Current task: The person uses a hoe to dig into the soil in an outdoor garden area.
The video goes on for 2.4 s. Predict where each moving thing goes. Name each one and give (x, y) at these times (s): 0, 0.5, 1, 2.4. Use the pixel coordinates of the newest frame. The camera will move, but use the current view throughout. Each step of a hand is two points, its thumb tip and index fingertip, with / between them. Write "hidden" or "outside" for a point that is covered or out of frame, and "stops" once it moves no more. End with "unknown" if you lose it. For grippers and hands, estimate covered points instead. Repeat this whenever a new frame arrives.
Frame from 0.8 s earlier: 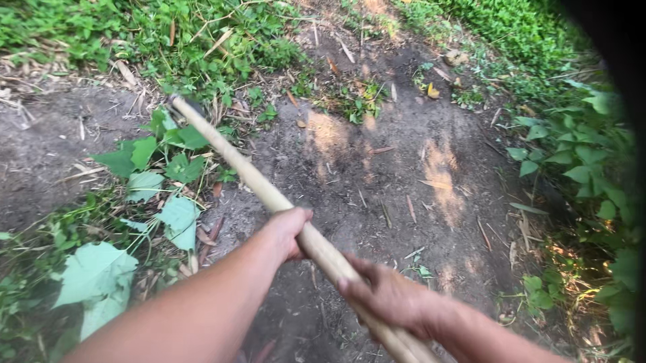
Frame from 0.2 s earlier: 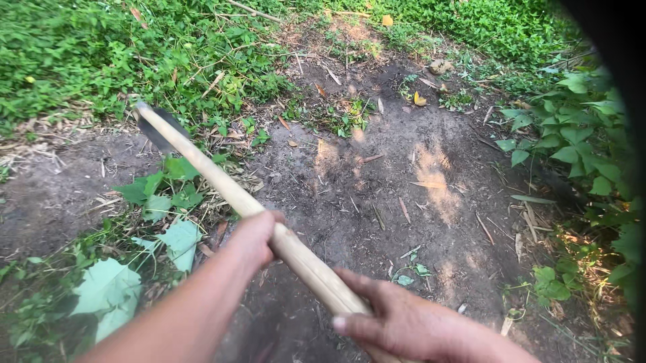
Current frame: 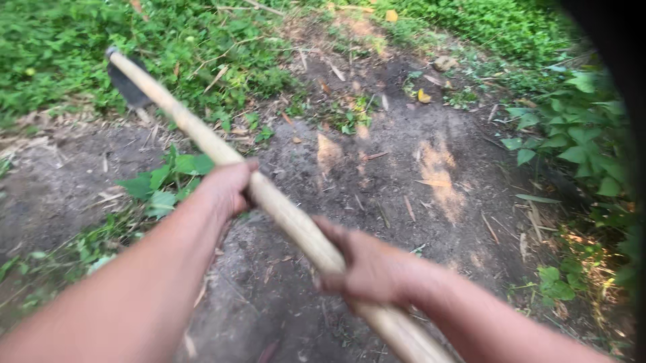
hoe with long wooden handle: (223, 153) (245, 194) (272, 250) (212, 252)
left hand: (259, 160)/(262, 168) (286, 202)/(294, 207) (313, 255)/(310, 259) (264, 255)/(268, 262)
right hand: (315, 285)/(315, 214) (272, 230)/(275, 223) (401, 361)/(378, 322) outside/(286, 293)

